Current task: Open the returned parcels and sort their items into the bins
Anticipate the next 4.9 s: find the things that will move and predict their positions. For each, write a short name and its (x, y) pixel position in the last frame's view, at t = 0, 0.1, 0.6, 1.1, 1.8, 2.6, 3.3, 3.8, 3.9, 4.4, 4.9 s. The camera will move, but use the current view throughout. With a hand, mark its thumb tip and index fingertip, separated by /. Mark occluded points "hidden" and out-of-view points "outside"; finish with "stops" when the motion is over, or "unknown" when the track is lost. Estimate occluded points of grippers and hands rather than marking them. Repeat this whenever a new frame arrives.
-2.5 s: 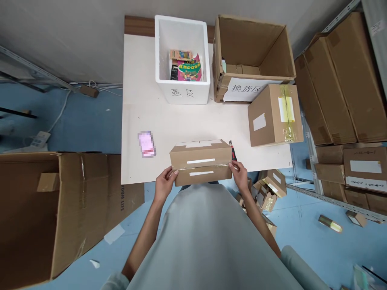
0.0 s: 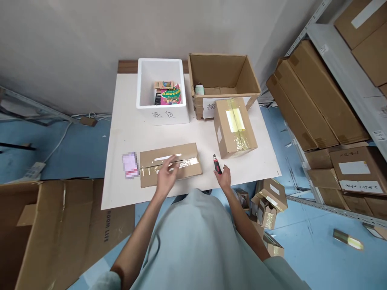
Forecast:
long taped cardboard box: (170, 164) (170, 163) (159, 168) (153, 170) (150, 171) (152, 172) (168, 169) (171, 165) (170, 165) (164, 167) (176, 163)
red and black utility knife: (217, 165) (217, 164) (208, 163) (152, 171) (144, 172) (170, 168) (210, 164) (209, 167) (208, 165) (202, 164) (204, 156)
left hand: (179, 164)/(178, 157) (161, 167)/(159, 161) (141, 173)/(144, 166) (145, 176)/(148, 168) (146, 178)/(148, 168) (145, 178)/(147, 169) (149, 174)/(145, 168) (154, 173)/(152, 161) (152, 174)/(149, 161) (142, 177)/(139, 168) (166, 169)/(164, 163)
right hand: (216, 170)/(224, 164) (214, 171)/(219, 165) (206, 165)/(209, 159) (152, 172)/(158, 167) (145, 174)/(155, 171) (177, 167)/(181, 167) (211, 165)/(213, 164) (208, 168)/(206, 167) (208, 167)/(207, 167) (201, 163)/(200, 167) (203, 158)/(206, 158)

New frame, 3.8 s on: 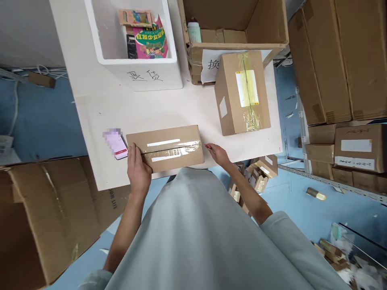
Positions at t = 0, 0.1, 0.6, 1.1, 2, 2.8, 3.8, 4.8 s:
long taped cardboard box: (166, 148) (164, 148) (160, 151) (180, 147) (172, 149) (172, 151) (175, 149) (177, 147)
red and black utility knife: (209, 147) (209, 145) (203, 146) (212, 141) (157, 172) (156, 181) (155, 167) (193, 164)
left hand: (147, 158)/(140, 143) (144, 158)/(137, 143) (132, 162)/(126, 150) (160, 152)/(157, 144) (152, 149)/(157, 129) (151, 150)/(155, 132) (151, 149)/(154, 132) (154, 145)/(151, 129)
right hand: (209, 148)/(206, 146) (209, 147)/(206, 146) (201, 145)/(200, 148) (208, 145)/(210, 142) (157, 181)/(160, 163) (158, 198)/(163, 178) (165, 179)/(159, 161) (194, 167)/(190, 154)

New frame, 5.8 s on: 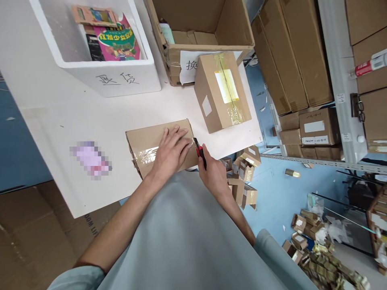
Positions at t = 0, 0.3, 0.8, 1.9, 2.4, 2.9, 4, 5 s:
long taped cardboard box: (161, 148) (159, 148) (159, 148) (138, 158) (137, 161) (169, 160) (160, 164) (170, 162)
red and black utility knife: (200, 152) (198, 151) (194, 143) (200, 152) (191, 155) (204, 151) (147, 173) (207, 148)
left hand: (190, 146)/(194, 143) (189, 145)/(192, 143) (187, 147)/(193, 143) (126, 166)/(128, 150) (104, 186)/(91, 170) (142, 174)/(130, 162) (141, 177)/(141, 163) (142, 175)/(141, 163)
right hand: (202, 159)/(203, 145) (200, 160)/(203, 146) (199, 156)/(200, 140) (197, 147)/(197, 148) (188, 148)/(189, 148) (202, 157)/(203, 150) (154, 172)/(150, 168) (217, 149)/(208, 147)

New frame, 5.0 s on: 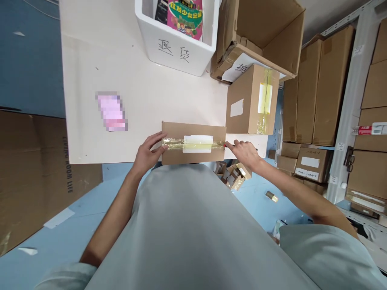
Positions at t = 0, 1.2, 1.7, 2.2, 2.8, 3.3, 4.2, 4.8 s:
long taped cardboard box: (193, 143) (181, 145) (197, 136) (204, 136) (203, 135) (202, 135) (203, 140) (207, 141)
red and black utility knife: (227, 144) (219, 145) (233, 140) (227, 144) (190, 152) (186, 150) (182, 151) (186, 156)
left hand: (168, 145)/(166, 134) (146, 142)/(137, 133) (166, 140)/(162, 134) (174, 125)/(174, 114) (187, 126)/(190, 116) (186, 127)/(190, 117) (191, 130)/(190, 121) (194, 131)/(190, 122)
right hand: (237, 148)/(228, 143) (219, 147)/(214, 145) (233, 142)/(227, 139) (226, 147)/(223, 140) (189, 159)/(192, 144) (185, 156)/(188, 144) (190, 169)/(190, 153) (198, 170)/(191, 154)

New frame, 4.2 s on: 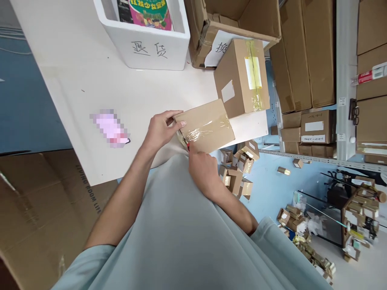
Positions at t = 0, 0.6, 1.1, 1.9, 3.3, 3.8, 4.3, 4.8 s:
long taped cardboard box: (203, 129) (207, 129) (210, 131) (210, 128) hidden (183, 126) stops
red and black utility knife: (186, 145) (192, 149) (196, 150) (202, 151) (215, 129) (219, 129) (214, 126) (217, 134)
left hand: (189, 122)/(186, 114) (192, 122)/(186, 116) (198, 124)/(188, 117) (198, 118)/(189, 115) unknown
right hand: (199, 159)/(195, 146) (206, 158)/(196, 146) (211, 156)/(196, 146) (207, 154)/(200, 146) (214, 132)/(214, 136) (221, 133)/(216, 126) (217, 132)/(218, 123) (223, 145)/(222, 133)

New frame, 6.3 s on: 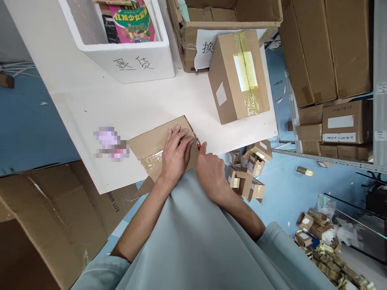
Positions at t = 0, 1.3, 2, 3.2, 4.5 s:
long taped cardboard box: (163, 150) (162, 149) (171, 139) (167, 139) (172, 139)
red and black utility knife: (198, 145) (220, 135) (217, 151) (217, 151) hidden
white and blue book: hidden hidden (141, 159) (136, 148) (125, 141)
white wrapping sheet: hidden hidden hidden (153, 145) (171, 143)
left hand: (192, 142)/(194, 139) (137, 141)/(138, 135) (118, 172)/(127, 171) (116, 157)/(111, 150) (90, 135)/(96, 140)
right hand: (204, 157)/(204, 142) (221, 141)/(223, 133) (193, 129)/(197, 114) (210, 135)/(208, 131) (188, 143)/(187, 123)

